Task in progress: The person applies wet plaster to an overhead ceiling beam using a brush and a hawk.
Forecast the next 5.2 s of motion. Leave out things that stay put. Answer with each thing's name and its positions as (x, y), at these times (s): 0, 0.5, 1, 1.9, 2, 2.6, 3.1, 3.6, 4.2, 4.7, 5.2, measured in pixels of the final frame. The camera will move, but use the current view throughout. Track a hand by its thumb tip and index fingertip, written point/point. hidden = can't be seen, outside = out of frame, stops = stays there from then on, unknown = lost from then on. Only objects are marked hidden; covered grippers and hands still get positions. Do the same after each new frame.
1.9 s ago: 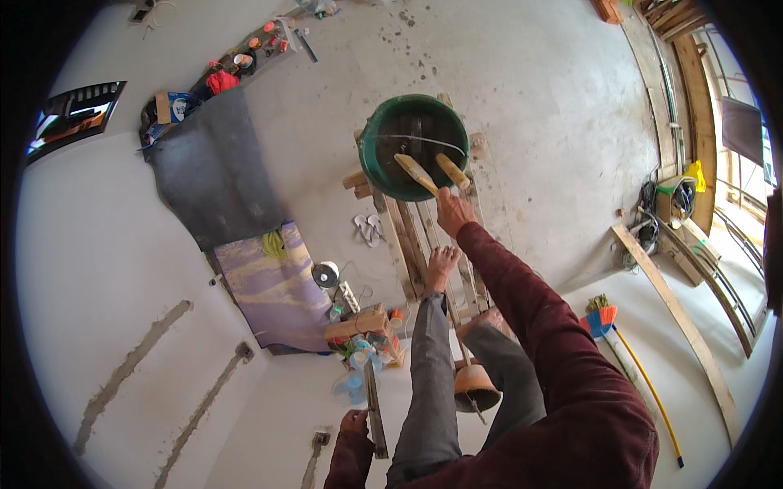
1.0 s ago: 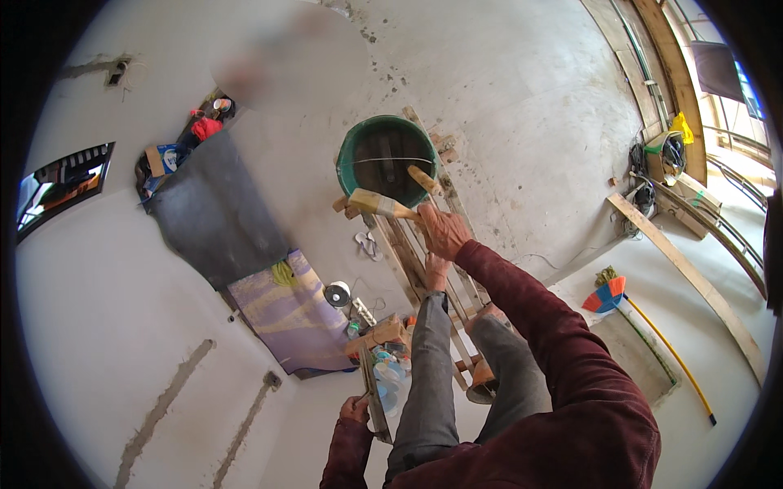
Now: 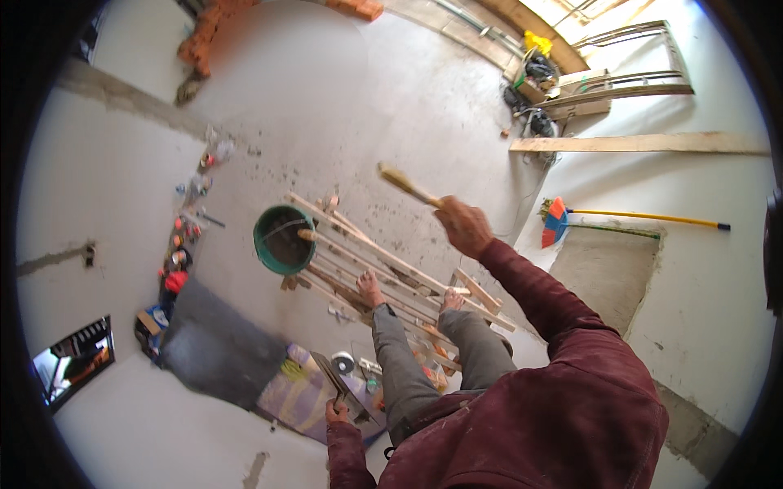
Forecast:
wide wooden paintbrush with red-tipped handle: (412, 189) (655, 77) (687, 116) (525, 132) (521, 135) (497, 136) (497, 146) (764, 289) hidden hidden hidden
flat rectangular plastering hawk (float): (344, 390) (305, 353) (254, 391) hidden hidden hidden hidden hidden hidden hidden hidden
left hand: (342, 402)/(338, 399) (306, 369)/(299, 361) (279, 413)/(252, 393) unknown
right hand: (437, 215)/(447, 211) (643, 114)/(637, 111) (680, 160)/(675, 154) (530, 166)/(520, 171) (528, 168)/(517, 172) (501, 169)/(493, 173) (502, 177)/(495, 180) (715, 324)/(746, 314) unknown

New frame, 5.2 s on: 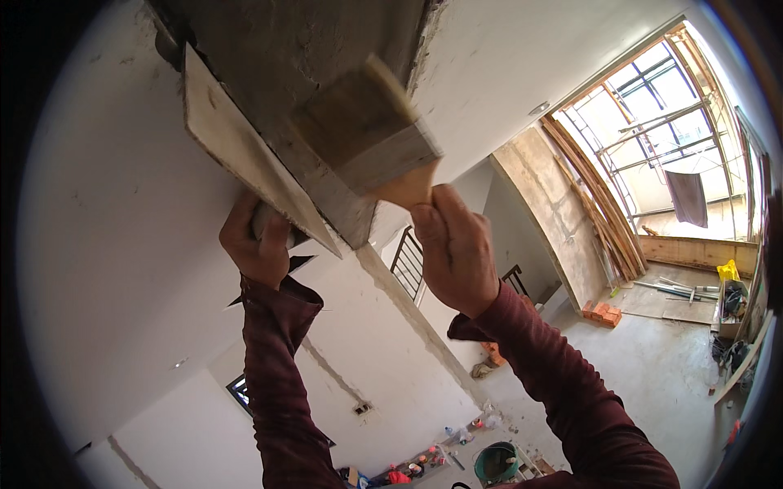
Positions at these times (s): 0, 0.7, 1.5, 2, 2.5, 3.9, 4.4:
wide wooden paintbrush with red-tipped handle: (388, 156) (331, 121) (315, 128) (335, 139) (327, 141) (313, 185) (297, 148)
flat rectangular plastering hawk (float): (248, 156) (247, 153) (213, 160) (219, 158) (217, 153) (194, 183) (176, 185)
left hand: (281, 205)/(265, 184) (283, 206)/(269, 180) (265, 204)/(264, 190) (266, 206)/(263, 191) (269, 204)/(265, 191) (251, 218)/(231, 203) (249, 220)/(236, 204)
right hand: (416, 212)/(431, 220) (370, 172)/(385, 178) (366, 188)/(371, 180) (372, 172)/(384, 181) (367, 183)/(381, 190) (350, 227)/(366, 220) (334, 211)/(355, 202)

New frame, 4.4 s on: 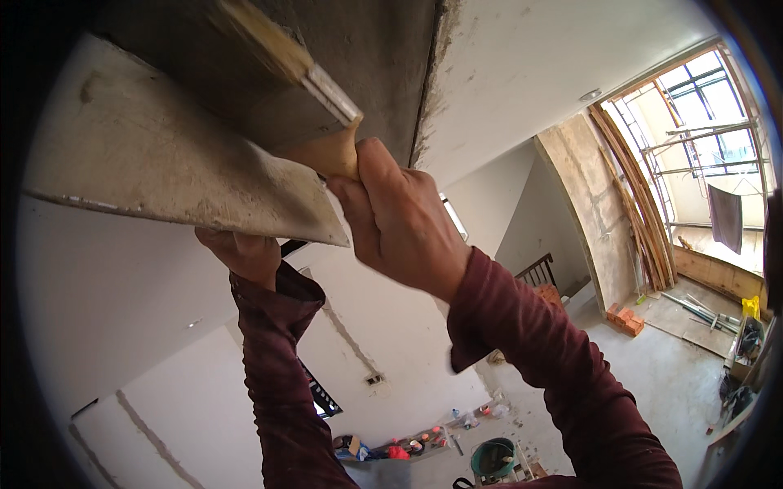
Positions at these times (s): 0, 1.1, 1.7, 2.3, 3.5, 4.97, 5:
wide wooden paintbrush with red-tipped handle: (300, 112) (404, 216) (326, 156) (368, 177) (398, 150) (416, 132) (395, 115)
flat rectangular plastering hawk (float): (165, 159) (205, 161) (208, 126) (218, 129) (202, 145) (187, 147) (185, 148)
left hand: (244, 196)/(237, 176) (241, 191)/(243, 177) (254, 188)/(252, 161) (257, 184)/(257, 161) (244, 193)/(251, 177) (245, 197)/(258, 189) (245, 198)/(258, 190)
right hand: (344, 191)/(370, 181) (424, 255)/(431, 257) (372, 156)/(361, 216) (420, 234)/(420, 265) (430, 207)/(434, 218) (434, 187)/(442, 201) (418, 180)/(431, 195)

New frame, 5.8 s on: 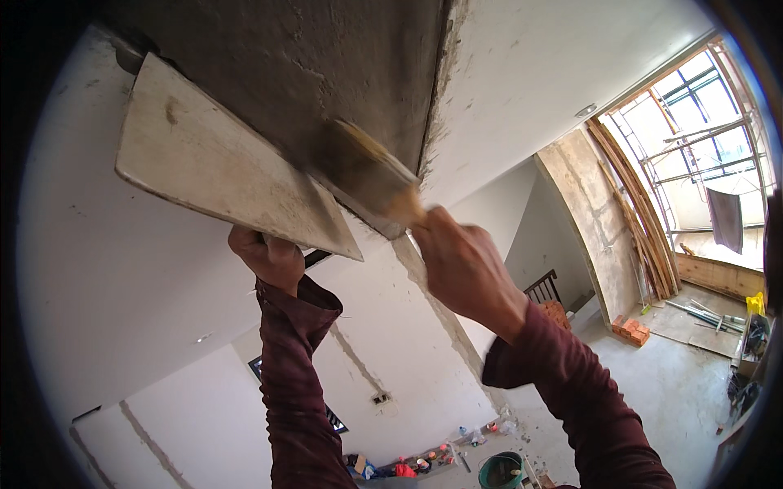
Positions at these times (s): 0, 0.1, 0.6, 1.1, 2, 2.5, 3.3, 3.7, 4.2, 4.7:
wide wooden paintbrush with red-tipped handle: (383, 187) (414, 167) (399, 158) (454, 215) (377, 143) (384, 167) (376, 193) (383, 204) (394, 212) (388, 216)
flat rectangular plastering hawk (float): (226, 165) (222, 166) (217, 166) (211, 167) (212, 158) (212, 170) (236, 185) (251, 191) (239, 173) (225, 165)
left hand: (271, 213)/(282, 206) (269, 217)/(280, 208) (271, 218)/(280, 217) (268, 209)/(277, 206) (265, 209)/(275, 198) (273, 218)/(273, 212) (284, 202)/(260, 190) (292, 195)/(267, 175) (273, 203)/(264, 195) (256, 212)/(261, 193)
right hand: (420, 235)/(439, 238) (425, 232)/(441, 235) (415, 222)/(435, 227) (478, 257)/(476, 260) (398, 208)/(415, 209) (405, 221)/(422, 222) (403, 225)/(414, 230) (414, 243)/(422, 245) (407, 222)/(403, 242) (432, 253)/(423, 276)

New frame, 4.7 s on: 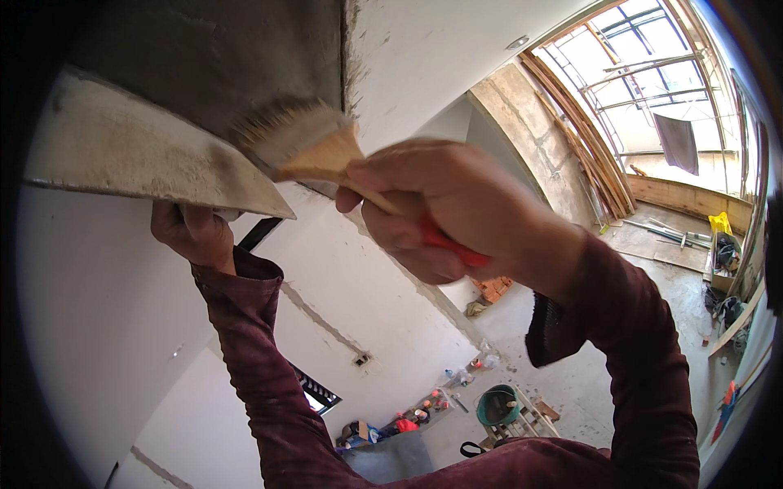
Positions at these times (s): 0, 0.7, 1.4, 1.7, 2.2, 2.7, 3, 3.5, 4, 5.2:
wide wooden paintbrush with red-tipped handle: (312, 149) (325, 159) (322, 156) (220, 104) (211, 37) (322, 127) (250, 92) (501, 219) (572, 266) (557, 360)
flat rectangular plastering hawk (float): (147, 149) (162, 143) (160, 132) (149, 142) (180, 150) (142, 148) (130, 148) (144, 163) (277, 178) (515, 353)
left hand: (184, 187)/(188, 168) (189, 170)/(195, 157) (198, 168)/(203, 150) (201, 183)/(200, 162) (211, 174)/(205, 151) (192, 186)/(198, 173) (186, 175)/(199, 175) (219, 187)/(185, 182) (290, 202)/(277, 194) (492, 378)/(504, 377)
right hand: (366, 180)/(361, 207) (344, 168)/(335, 188) (361, 164)/(350, 191) (294, 109)/(281, 175) (278, 90)/(311, 132) (371, 173)/(387, 185) (297, 133)/(321, 151) (514, 248)/(502, 249) (578, 289)/(576, 307) (573, 375)/(575, 370)

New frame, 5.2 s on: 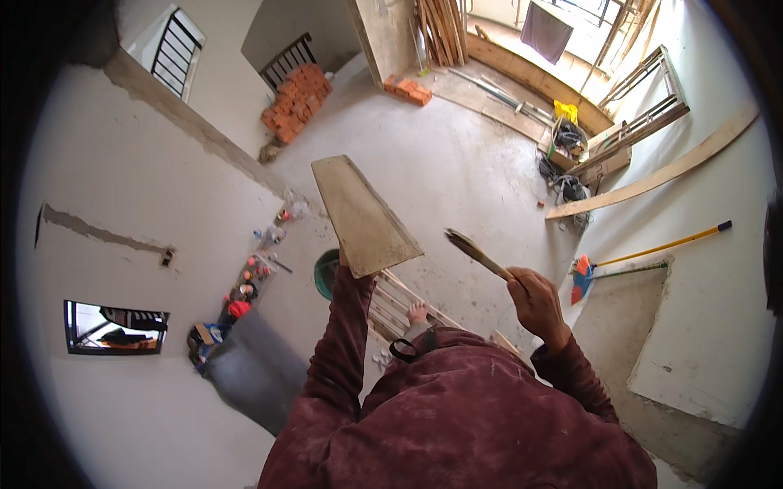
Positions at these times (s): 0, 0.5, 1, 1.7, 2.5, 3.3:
wide wooden paintbrush with red-tipped handle: (481, 257) (403, 275) (335, 283) (339, 277) (337, 272) (340, 281)
flat rectangular plastering hawk (float): (363, 218) (353, 341) (361, 350) (342, 305) (339, 315) (316, 332)
left hand: (343, 256)/(356, 251) (342, 360)/(351, 351) (353, 367)/(358, 359) (332, 314)/(337, 310) (337, 320)/(339, 316) (319, 329)/(320, 327)
right hand: (514, 281)/(514, 273) (422, 282)/(422, 280) (345, 283)/(344, 283) (352, 276)/(343, 272) (348, 272)/(347, 270) (347, 285)/(348, 282)

